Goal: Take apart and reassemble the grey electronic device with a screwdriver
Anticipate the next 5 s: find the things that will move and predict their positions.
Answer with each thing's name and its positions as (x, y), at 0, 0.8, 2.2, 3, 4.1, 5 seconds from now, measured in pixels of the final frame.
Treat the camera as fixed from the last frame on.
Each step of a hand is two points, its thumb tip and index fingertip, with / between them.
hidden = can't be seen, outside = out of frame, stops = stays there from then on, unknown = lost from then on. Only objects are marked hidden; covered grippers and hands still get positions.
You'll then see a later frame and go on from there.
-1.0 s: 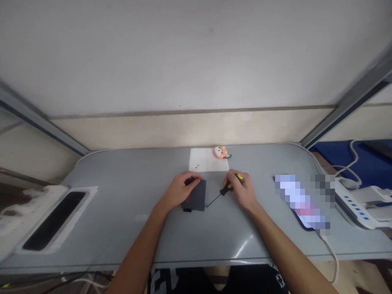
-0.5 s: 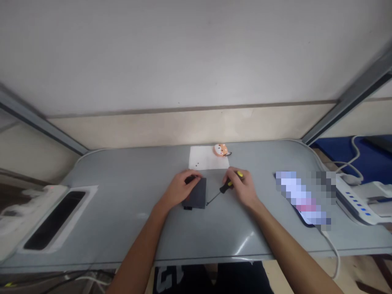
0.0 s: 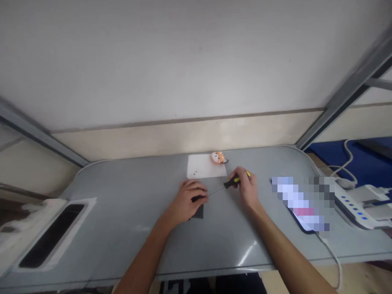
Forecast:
black and yellow screwdriver: (233, 181) (239, 176) (237, 188) (247, 185) (240, 190) (242, 177)
grey device cover with red lettering: (196, 206) (193, 201) (214, 196) (232, 194) (230, 195) (238, 190)
left hand: (209, 200)/(209, 204) (196, 169)/(198, 169) (209, 214)/(209, 187) (202, 209)/(205, 187) (213, 207)/(213, 205) (203, 176)/(206, 177)
right hand: (237, 170)/(230, 181) (247, 164)/(239, 173) (240, 177)/(233, 189) (246, 173)/(243, 184) (240, 177)/(236, 190) (248, 165)/(241, 175)

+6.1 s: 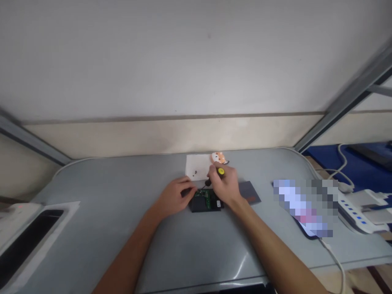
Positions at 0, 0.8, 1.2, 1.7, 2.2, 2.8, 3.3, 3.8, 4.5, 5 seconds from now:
black and yellow screwdriver: (212, 179) (211, 180) (207, 172) (210, 174) (209, 174) stops
right hand: (210, 166)/(211, 180) (209, 168)/(209, 178) (210, 165)/(203, 157) (218, 159)/(215, 164) (220, 155)/(213, 163) (215, 156)/(213, 165) (218, 157)/(211, 168) (219, 156)/(211, 163) (214, 157)/(208, 163) (216, 157)/(207, 164)

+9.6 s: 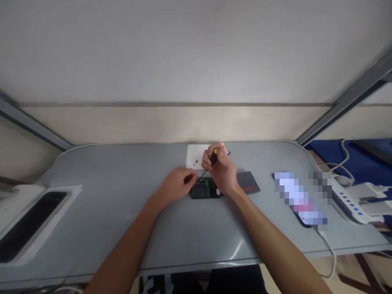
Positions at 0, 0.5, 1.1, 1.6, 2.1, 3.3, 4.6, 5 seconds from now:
black and yellow screwdriver: (211, 162) (211, 162) (210, 162) (211, 162) (211, 162) (213, 161) (239, 179) (233, 177)
grey device cover with red lettering: (247, 182) (247, 182) (247, 182) (247, 182) (247, 182) (247, 182) (235, 186) (230, 180)
left hand: (197, 176)/(197, 182) (197, 176)/(197, 182) (197, 176)/(196, 183) (197, 176)/(196, 182) (197, 176)/(196, 183) (197, 176)/(197, 180) (215, 196)/(216, 176) (212, 192)/(217, 172)
right hand: (220, 146)/(212, 156) (221, 146)/(213, 156) (221, 145)/(213, 156) (221, 146)/(213, 157) (222, 145)/(214, 157) (223, 145)/(215, 157) (234, 183)/(231, 180) (228, 177)/(227, 175)

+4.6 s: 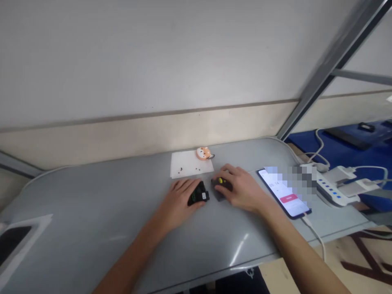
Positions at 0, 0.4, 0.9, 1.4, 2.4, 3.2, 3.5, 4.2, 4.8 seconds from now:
grey device cover with red lettering: (220, 190) (215, 185) (213, 185) (211, 189) (212, 185) stops
grey device base shell: (194, 195) (192, 190) (187, 191) (187, 194) (185, 191) stops
green circuit board: (198, 193) (196, 190) (205, 211) stops
left hand: (203, 204)/(203, 182) (200, 200)/(202, 179) (194, 203)/(198, 190) (178, 197)/(180, 189) (168, 190)/(172, 187) (168, 190)/(170, 184) (170, 192)/(173, 184) (169, 191)/(173, 185) (170, 191)/(173, 188)

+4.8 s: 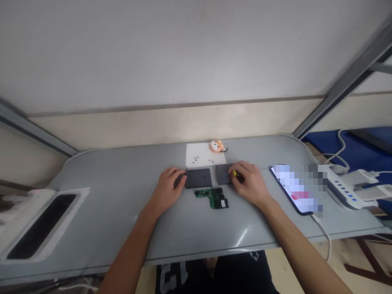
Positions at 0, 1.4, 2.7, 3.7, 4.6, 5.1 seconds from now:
black and yellow screwdriver: (238, 176) (238, 175) (217, 177) (214, 180) (230, 152) (232, 151)
green circuit board: (214, 198) (214, 198) (203, 174) (202, 178) stops
left hand: (185, 176)/(187, 174) (184, 175)/(186, 175) (181, 176)/(186, 172) (183, 179)/(187, 173) (205, 186)/(207, 166) (206, 185)/(209, 168)
right hand: (235, 176)/(230, 175) (235, 175)/(229, 173) (212, 183)/(208, 177) (209, 188)/(205, 180) (242, 139)/(231, 150) (244, 139)/(234, 149)

